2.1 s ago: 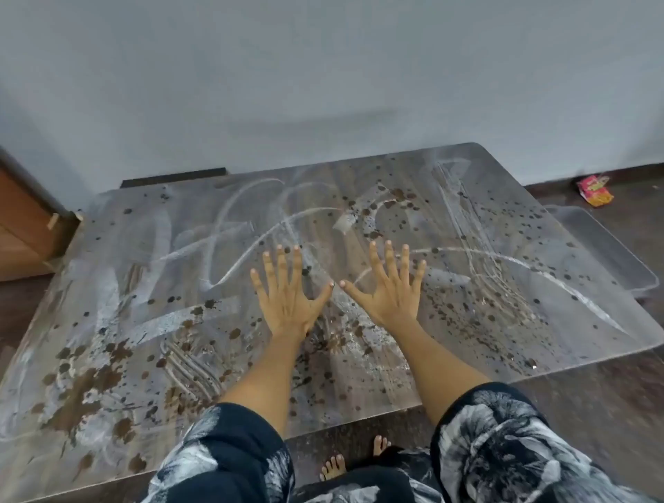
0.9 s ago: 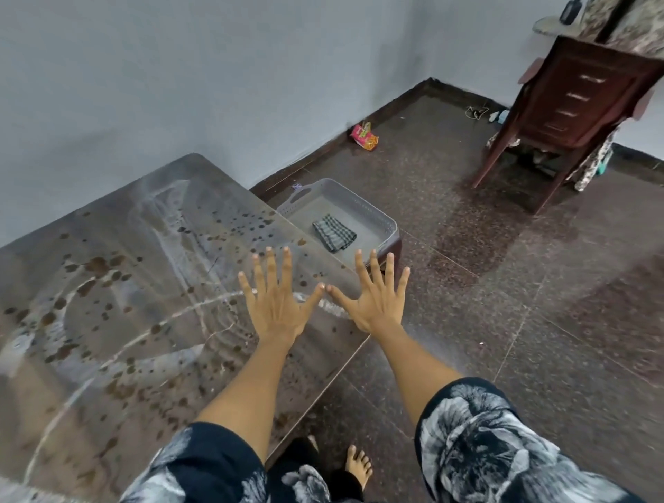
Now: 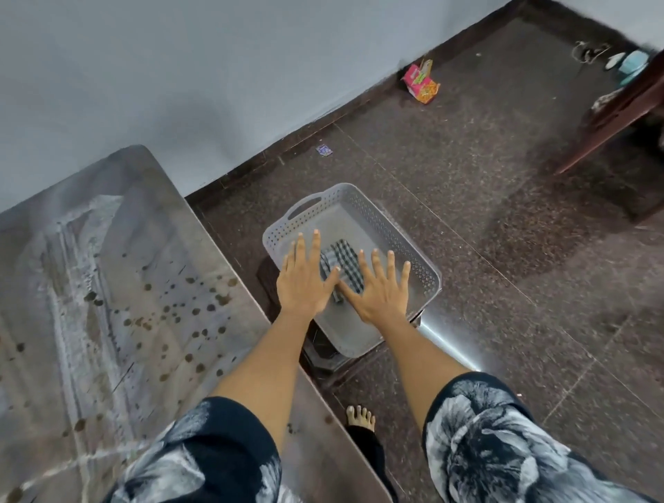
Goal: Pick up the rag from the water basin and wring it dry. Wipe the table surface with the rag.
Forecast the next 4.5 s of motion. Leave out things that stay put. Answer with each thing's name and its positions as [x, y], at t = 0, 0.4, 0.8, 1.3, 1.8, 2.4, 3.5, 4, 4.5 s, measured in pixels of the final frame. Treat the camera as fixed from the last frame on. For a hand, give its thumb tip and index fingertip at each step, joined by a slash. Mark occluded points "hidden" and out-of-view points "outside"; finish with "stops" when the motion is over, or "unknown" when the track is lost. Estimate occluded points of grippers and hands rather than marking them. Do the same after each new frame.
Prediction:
green and white checkered rag: [342, 265] [340, 261] [341, 268] [345, 272] [309, 276] outside outside outside outside
left hand: [338, 265]/[314, 228] [343, 276]/[323, 261] [343, 269]/[334, 279] [340, 271]/[335, 276] [291, 279]/[276, 281] outside outside outside unknown
right hand: [338, 277]/[363, 246] [350, 269]/[363, 253] [347, 266]/[359, 264] [351, 268]/[354, 266] [314, 268]/[322, 263] outside unknown

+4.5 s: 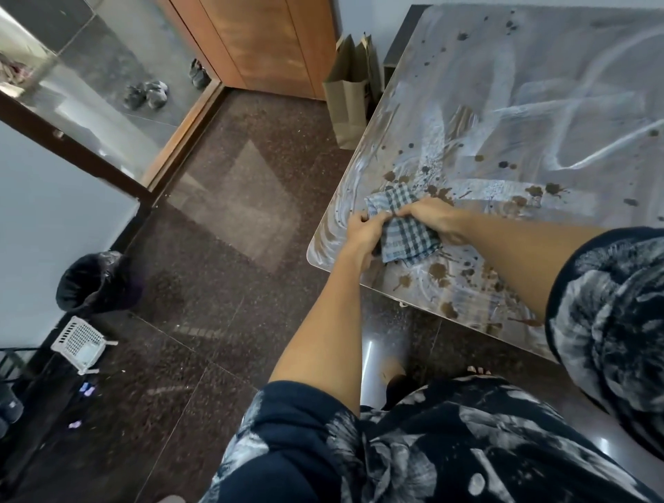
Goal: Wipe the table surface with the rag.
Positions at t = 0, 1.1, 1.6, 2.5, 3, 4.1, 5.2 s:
green and white checkered rag: [403, 224] [383, 229] [376, 230] [364, 253] [347, 225] [331, 236] [374, 202]
left hand: [392, 217]/[380, 220] [371, 229]/[371, 240] [357, 225]/[361, 246] [298, 245]/[308, 249] [292, 245]/[310, 250] [278, 251]/[312, 252] [305, 236]/[302, 257]
right hand: [395, 214]/[398, 220] [376, 236]/[386, 211] [362, 245]/[367, 208] [371, 269]/[350, 250] [332, 242]/[324, 221] [322, 249]/[309, 232] [363, 213]/[348, 193]

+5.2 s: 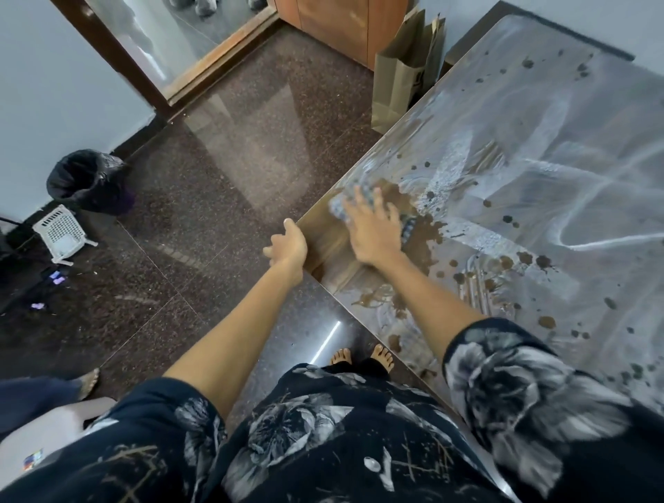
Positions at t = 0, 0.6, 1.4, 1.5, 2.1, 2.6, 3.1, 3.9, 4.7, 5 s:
green and white checkered rag: [366, 211] [376, 187] [359, 195] [385, 162] [410, 154] [408, 163] [409, 152] [461, 103] [426, 111] [484, 92]
left hand: [286, 221]/[279, 238] [306, 229]/[301, 216] [303, 160]/[334, 190] [306, 157]/[338, 188] [336, 137]/[362, 164] [355, 118]/[381, 145] [365, 106]/[393, 136] [370, 103]/[395, 131] [391, 87]/[401, 124] [401, 85]/[406, 117]
right hand: [351, 217]/[344, 192] [365, 195]/[351, 171] [373, 206]/[341, 183] [397, 176]/[374, 151] [416, 172]/[405, 142] [420, 181]/[400, 155] [415, 170]/[395, 136] [454, 115]/[460, 82] [426, 121]/[424, 87] [475, 106]/[486, 71]

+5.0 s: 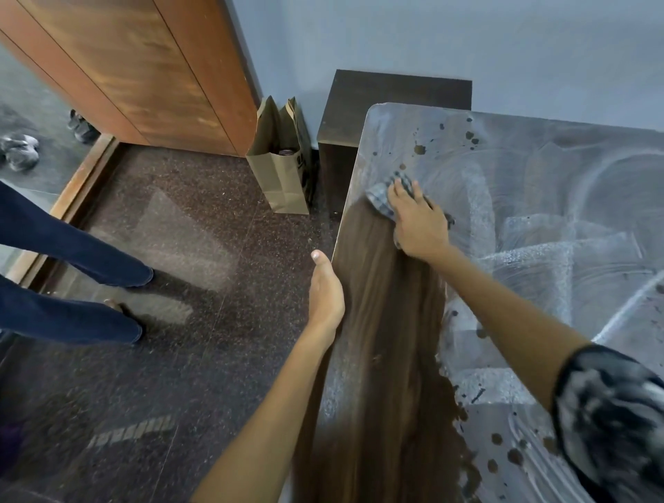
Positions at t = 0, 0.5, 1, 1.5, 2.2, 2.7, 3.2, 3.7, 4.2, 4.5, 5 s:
green and white checkered rag: [400, 202] [405, 187] [400, 179] [399, 174] [417, 133] [425, 119] [426, 116] [429, 126] [481, 135] [425, 144] [436, 141]
left hand: [315, 247]/[332, 260] [328, 219]/[340, 228] [340, 204]/[343, 208] [342, 196]/[347, 204] [358, 168]/[363, 182] [383, 179]/[351, 161] [384, 179]/[350, 163] [376, 185]/[350, 164] [384, 183]/[368, 166] stops
right hand: [399, 219]/[391, 180] [409, 202]/[400, 164] [408, 195]/[398, 157] [410, 190]/[399, 153] [410, 145]/[412, 113] [421, 135]/[417, 98] [425, 131]/[420, 96] [436, 138]/[425, 104] [489, 148]/[482, 112] [431, 154]/[416, 120] [442, 156]/[426, 121]

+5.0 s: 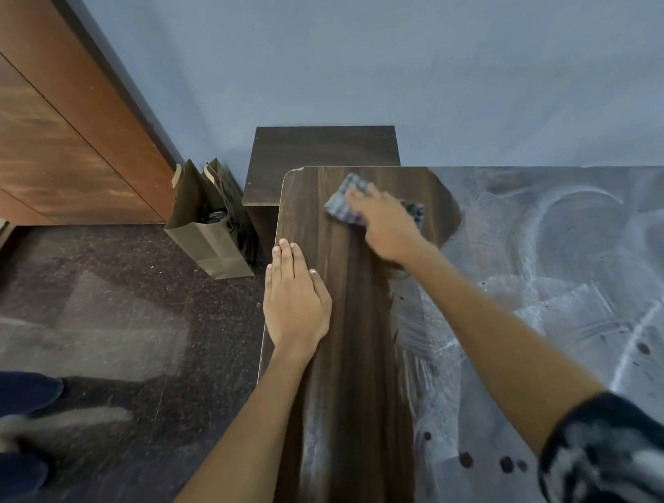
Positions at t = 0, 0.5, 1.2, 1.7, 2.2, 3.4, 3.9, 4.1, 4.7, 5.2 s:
green and white checkered rag: [365, 205] [380, 234] [419, 334] [401, 361] [387, 383] [430, 377] [441, 469] [386, 482] outside outside
left hand: [307, 269]/[289, 242] [308, 273]/[301, 246] [307, 314]/[309, 289] [303, 348]/[306, 318] [300, 400]/[303, 365] outside/[295, 465] outside outside outside outside
right hand: [375, 221]/[350, 184] [395, 254]/[366, 211] [446, 352]/[405, 302] [426, 382]/[383, 333] [407, 403]/[362, 353] [444, 399]/[414, 343] [464, 498]/[420, 435] outside/[358, 437] outside outside

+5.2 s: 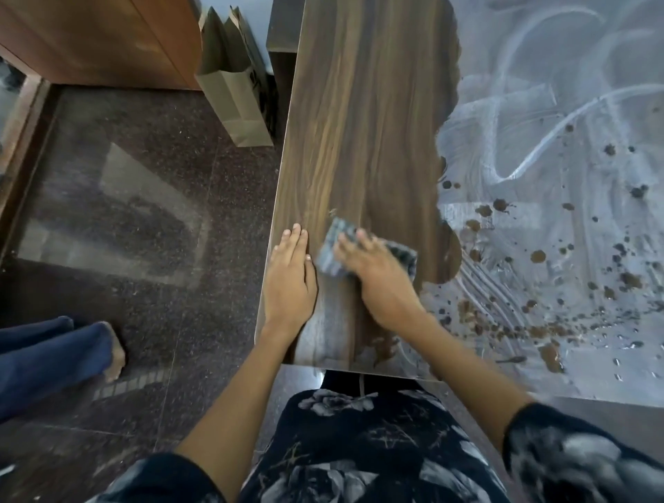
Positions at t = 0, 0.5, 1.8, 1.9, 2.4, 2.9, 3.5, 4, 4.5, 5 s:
green and white checkered rag: [361, 253] [354, 297] [413, 367] [433, 336] [482, 332] [470, 295] [462, 231] [463, 199] [474, 182] [485, 199]
left hand: [305, 255]/[301, 230] [296, 308]/[293, 278] [287, 332]/[285, 302] [286, 331]/[286, 302] [340, 338]/[345, 303] [355, 296]/[354, 261] [397, 246]/[386, 216] [396, 236]/[384, 208] [388, 224]/[384, 193] [391, 205]/[388, 175]
right hand: [376, 270]/[338, 234] [372, 310]/[326, 277] [445, 384]/[395, 349] [451, 357]/[422, 317] [496, 354]/[476, 308] [483, 318]/[459, 273] [478, 250]/[445, 205] [471, 216]/[444, 176] [484, 198]/[461, 161] [498, 211]/[476, 174]

